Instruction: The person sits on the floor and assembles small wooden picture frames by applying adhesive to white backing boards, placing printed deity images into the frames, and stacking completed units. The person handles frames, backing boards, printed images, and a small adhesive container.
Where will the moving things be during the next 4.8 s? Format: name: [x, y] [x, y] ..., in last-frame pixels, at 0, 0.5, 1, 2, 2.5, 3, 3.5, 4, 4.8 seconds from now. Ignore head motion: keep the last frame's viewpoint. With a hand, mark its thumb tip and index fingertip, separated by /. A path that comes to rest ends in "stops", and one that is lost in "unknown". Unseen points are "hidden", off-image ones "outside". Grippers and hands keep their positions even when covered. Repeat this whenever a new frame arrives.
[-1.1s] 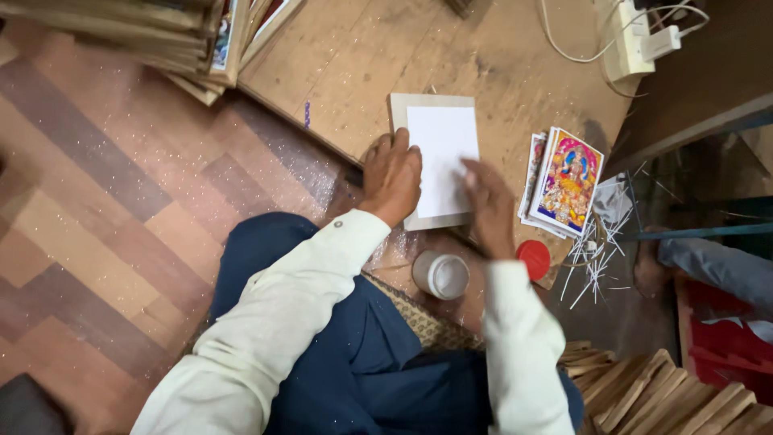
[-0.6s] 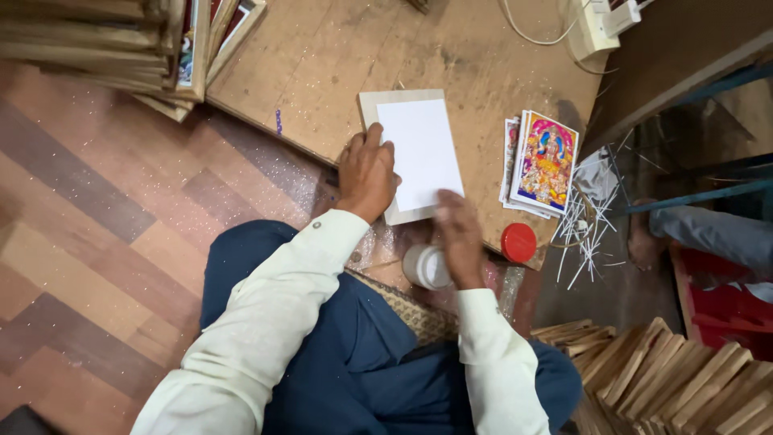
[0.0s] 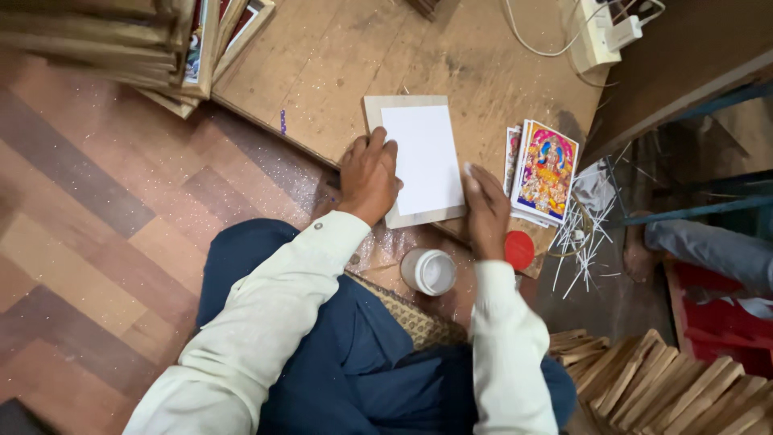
small wooden picture frame with backing board: [415, 160] [412, 160] [415, 161] [413, 157] [413, 157] [411, 155] [388, 136] [394, 167] [410, 177]
pink and green deity print with white back: [423, 160] [420, 159] [422, 159] [415, 170] [418, 170] [418, 169] [522, 164] [478, 151] [414, 172]
left hand: [398, 185]/[392, 153] [401, 189]/[392, 147] [400, 190]/[391, 146] [387, 182]/[370, 182] [387, 183]/[371, 180] [385, 177]/[376, 181] [437, 159]/[418, 157] [347, 120]/[345, 104] [410, 199]/[420, 179]
right hand: [470, 184]/[470, 170] [424, 174]/[420, 156] [435, 227]/[456, 193] [425, 225]/[438, 197] [443, 232]/[435, 213] [426, 218]/[429, 203] [562, 220]/[601, 215] [509, 206]/[533, 193] [442, 213]/[473, 202]

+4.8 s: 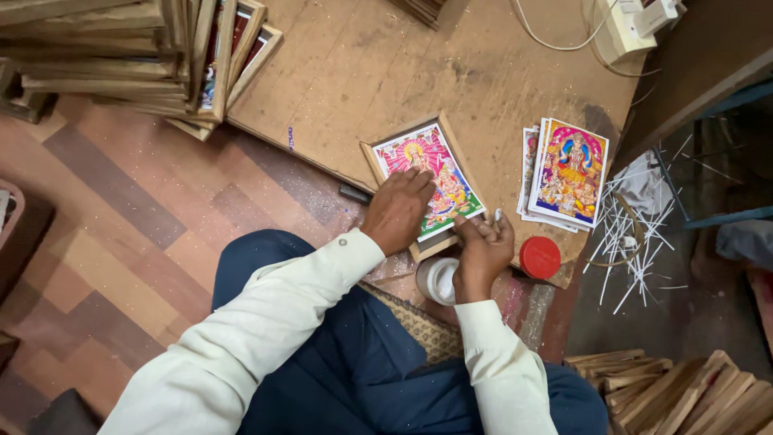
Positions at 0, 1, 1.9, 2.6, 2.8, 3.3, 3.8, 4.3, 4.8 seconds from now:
left hand: [422, 207]/[431, 186] [421, 219]/[426, 190] [422, 221]/[427, 191] [426, 219]/[427, 193] [453, 200]/[442, 147] [452, 189]/[429, 135] [393, 174]/[393, 164] [394, 181]/[392, 176] [408, 189]/[391, 176]
right hand: [460, 220]/[494, 208] [453, 223]/[511, 205] [484, 223]/[542, 208] [423, 241]/[488, 188] [421, 242]/[487, 186] [422, 239]/[485, 187] [419, 214]/[481, 167] [421, 224]/[466, 161] [420, 237]/[484, 184]

